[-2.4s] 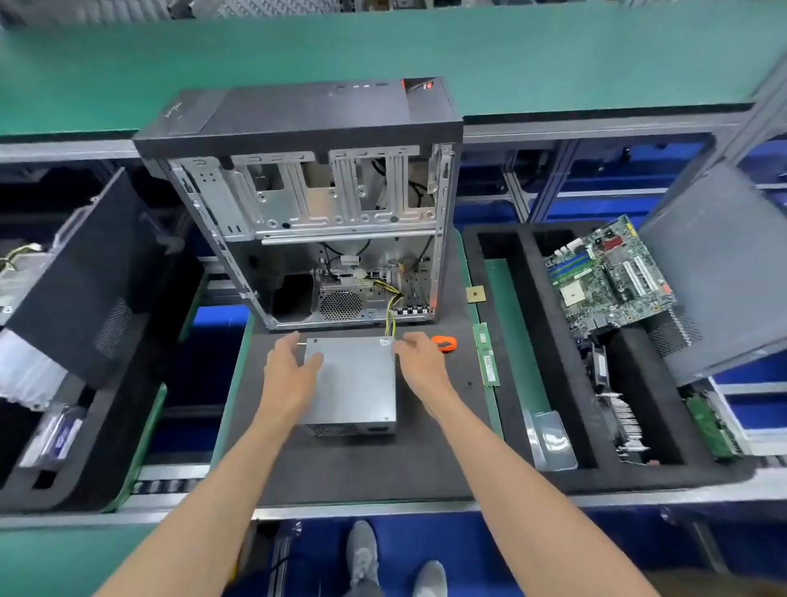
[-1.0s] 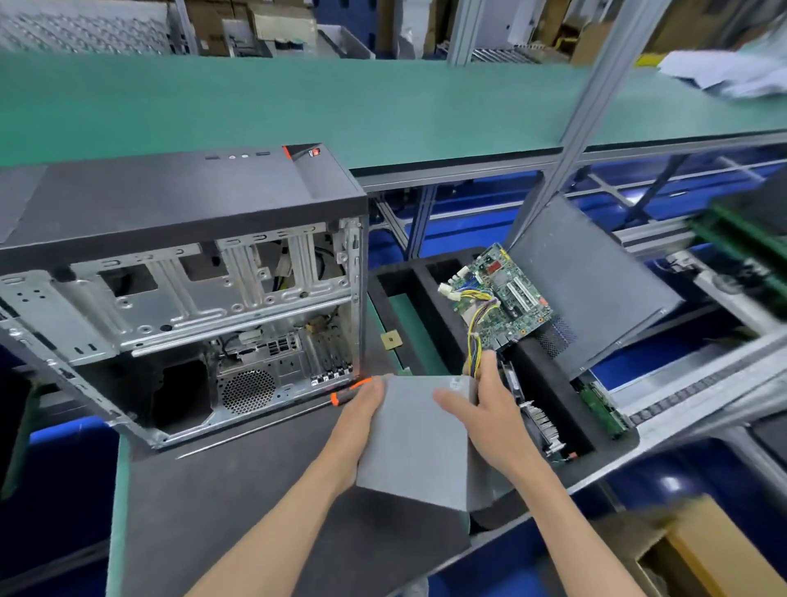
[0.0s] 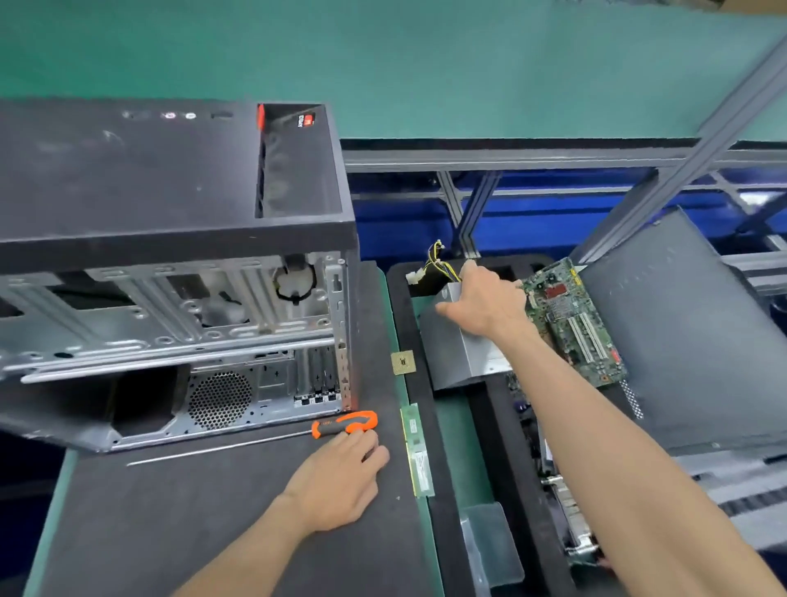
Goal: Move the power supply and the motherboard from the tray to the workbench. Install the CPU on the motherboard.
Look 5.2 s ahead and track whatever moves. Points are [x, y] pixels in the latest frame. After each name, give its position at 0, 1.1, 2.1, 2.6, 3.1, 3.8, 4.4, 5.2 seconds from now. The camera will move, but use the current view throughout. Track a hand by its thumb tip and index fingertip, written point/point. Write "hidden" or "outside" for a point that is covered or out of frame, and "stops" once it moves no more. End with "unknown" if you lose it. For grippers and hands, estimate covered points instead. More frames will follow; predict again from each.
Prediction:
green motherboard: [574, 325] [574, 325] [542, 326] [539, 317] [640, 354] outside outside outside
left hand: [370, 479]/[370, 467] [371, 473]/[371, 461] [369, 475]/[370, 467] [372, 474]/[370, 466] [373, 476]/[374, 467] [268, 522]/[286, 513] [152, 535]/[158, 527] outside/[231, 567]
right hand: [439, 303]/[468, 285] [446, 323]/[469, 304] [555, 324]/[593, 333] [552, 324]/[578, 312] [674, 383]/[729, 374] outside/[485, 559] outside/[348, 576] outside/[226, 560]

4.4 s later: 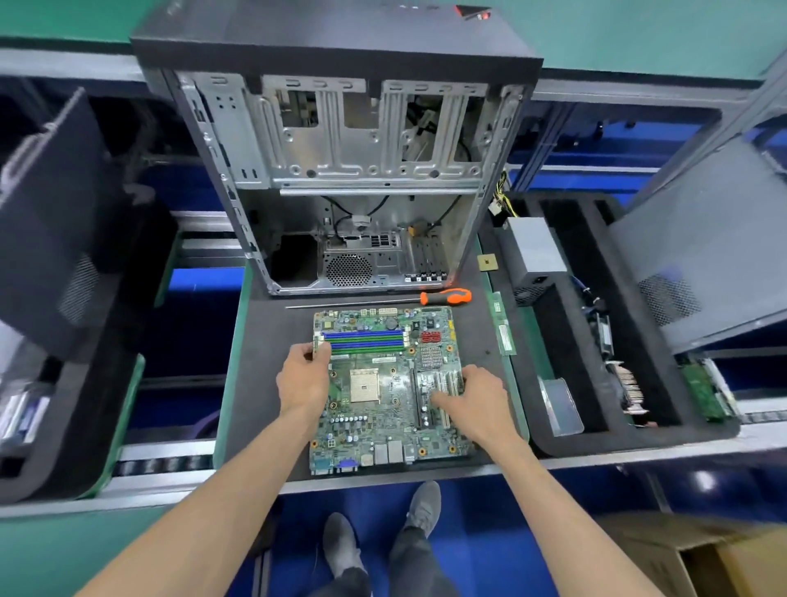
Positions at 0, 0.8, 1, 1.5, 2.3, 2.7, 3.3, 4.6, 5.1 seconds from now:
small square CPU chip: [487, 262] [487, 262] [487, 262] [487, 262] [487, 262] [482, 261] [500, 272] [368, 393] [354, 383]
left hand: [320, 341]/[316, 345] [374, 399]/[372, 373] [372, 400]/[370, 369] [372, 398]/[369, 362] [386, 363]/[382, 364] [383, 361]/[382, 358] [384, 361]/[381, 357] [376, 407]/[375, 373] [364, 394]/[359, 365]
right hand: [430, 391]/[458, 386] [371, 400]/[370, 365] [371, 395]/[370, 360] [374, 341]/[374, 336] [483, 286]/[483, 278] [493, 276]/[485, 249] [513, 290]/[506, 273] [378, 396]/[365, 382] [421, 381]/[412, 372]

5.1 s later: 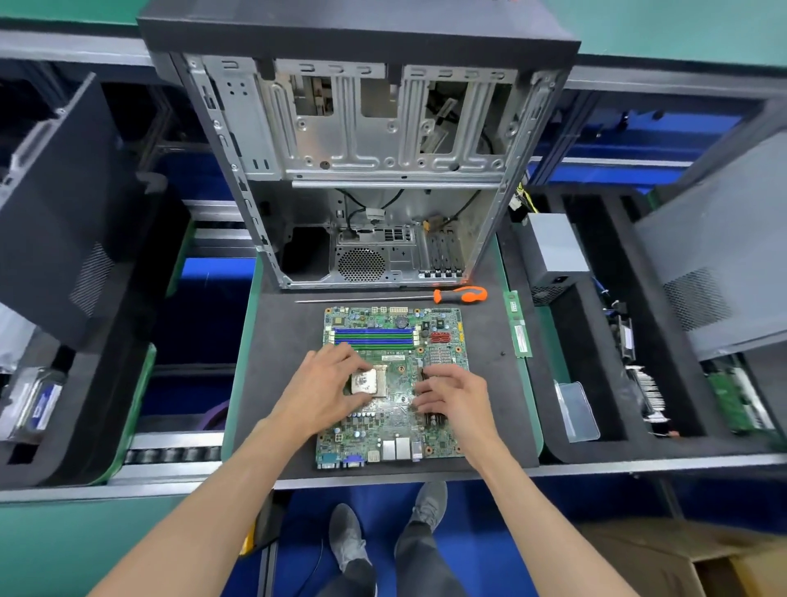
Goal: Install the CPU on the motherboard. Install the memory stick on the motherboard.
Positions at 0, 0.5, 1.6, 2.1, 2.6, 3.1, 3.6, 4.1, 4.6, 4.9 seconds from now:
green memory stick: [516, 324] [516, 324] [516, 324] [516, 324] [516, 324] [516, 324] [514, 316] [467, 305] [359, 321] [359, 322]
left hand: [374, 393]/[369, 363] [383, 395]/[380, 364] [376, 374]/[373, 361] [376, 375]/[376, 360] [331, 325]/[334, 327] [328, 317]/[326, 324] [326, 319]/[327, 323] [325, 318]/[334, 321] stops
right hand: [432, 382]/[423, 372] [434, 382]/[426, 373] [388, 360]/[387, 369] [382, 394]/[405, 387] [429, 322]/[432, 330] [453, 314]/[451, 317] [526, 334]/[532, 339] [478, 313]/[477, 310] [394, 319]/[379, 314] [399, 321]/[381, 314]

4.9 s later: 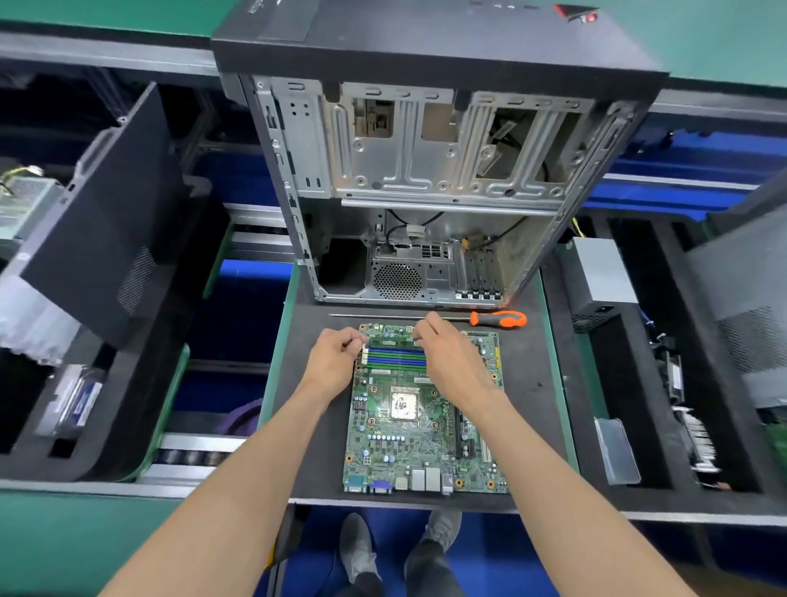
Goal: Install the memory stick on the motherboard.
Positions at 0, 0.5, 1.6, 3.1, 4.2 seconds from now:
green memory stick: [393, 341] [393, 341] [410, 346] [408, 350] [404, 348]
left hand: [355, 336]/[368, 341] [354, 339]/[370, 340] [371, 341]/[381, 337] [379, 338]/[367, 333] [361, 351]/[358, 345]
right hand: [437, 345]/[418, 336] [443, 349]/[419, 338] [454, 337]/[449, 344] [441, 340]/[454, 349] [459, 370]/[451, 347]

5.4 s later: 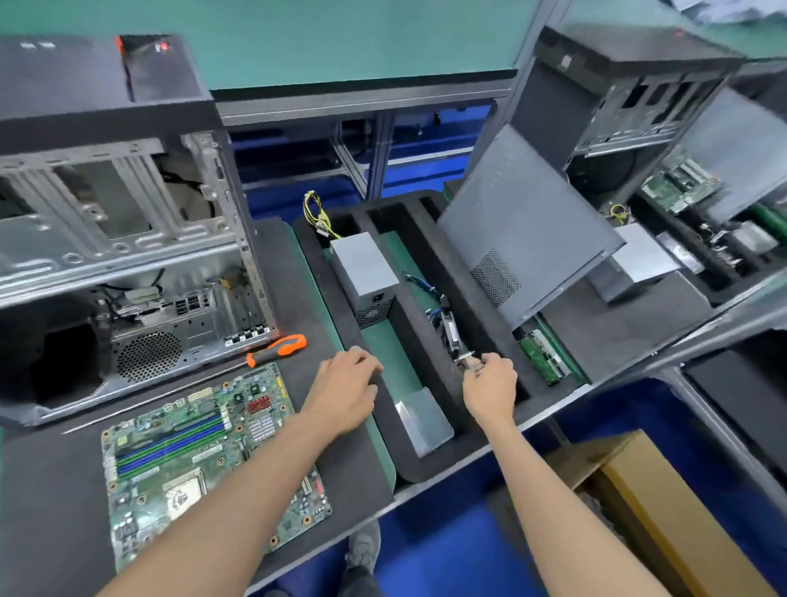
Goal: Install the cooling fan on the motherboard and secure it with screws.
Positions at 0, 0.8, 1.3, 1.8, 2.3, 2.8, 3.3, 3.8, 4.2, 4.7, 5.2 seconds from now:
black cooling fan with heatsink: [472, 363] [477, 359] [396, 325] [186, 398] [149, 450] [164, 429] [191, 404] [183, 407] [181, 409] [148, 423] [159, 424]
left hand: [371, 380]/[381, 363] [381, 361]/[388, 356] [363, 335]/[375, 336] [179, 387]/[194, 387] [144, 418]/[164, 398] [107, 443]/[109, 438] [57, 460]/[66, 438] [44, 445]/[40, 434] [51, 460]/[56, 439] [79, 488]/[75, 486] [63, 500]/[71, 490]
right hand: [473, 371]/[485, 358] [467, 368]/[487, 363] [421, 309]/[405, 326] [236, 386]/[233, 384] [167, 492]/[147, 406] [168, 477]/[170, 394] [190, 450]/[210, 363] [184, 453]/[199, 373] [185, 453]/[203, 374] [161, 467]/[167, 386] [163, 471]/[176, 386]

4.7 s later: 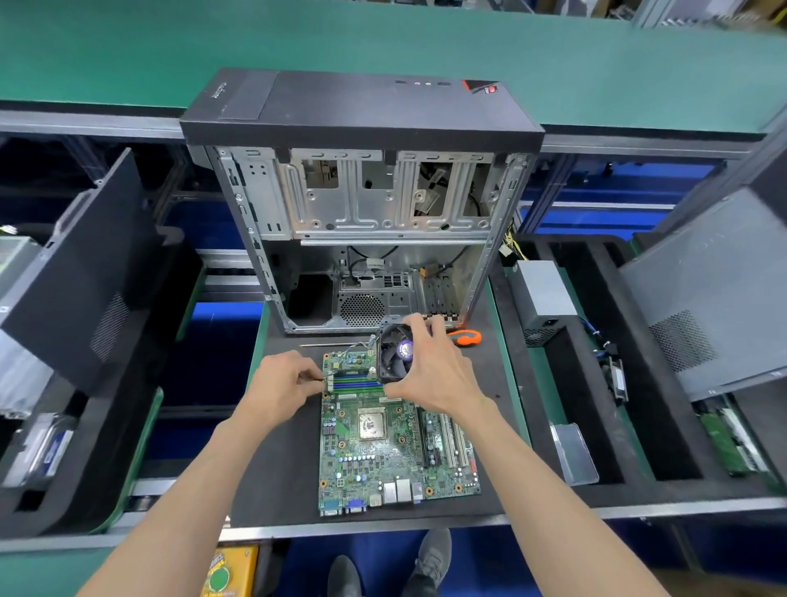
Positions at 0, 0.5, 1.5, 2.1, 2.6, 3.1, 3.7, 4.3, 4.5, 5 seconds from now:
black cooling fan with heatsink: [400, 352] [400, 356] [391, 369] [391, 368] [390, 368] [391, 368] [388, 370] [371, 410] [370, 412] [365, 416]
left hand: [321, 384]/[319, 382] [322, 386]/[324, 382] [321, 412]/[322, 409] stops
right hand: [388, 389]/[405, 332] [383, 394]/[405, 335] [378, 405]/[397, 349] [378, 406]/[395, 347] [378, 405]/[396, 346] [380, 405]/[397, 346] [379, 407]/[393, 349] [361, 450]/[370, 379] [359, 450]/[368, 381] [355, 453]/[367, 389]

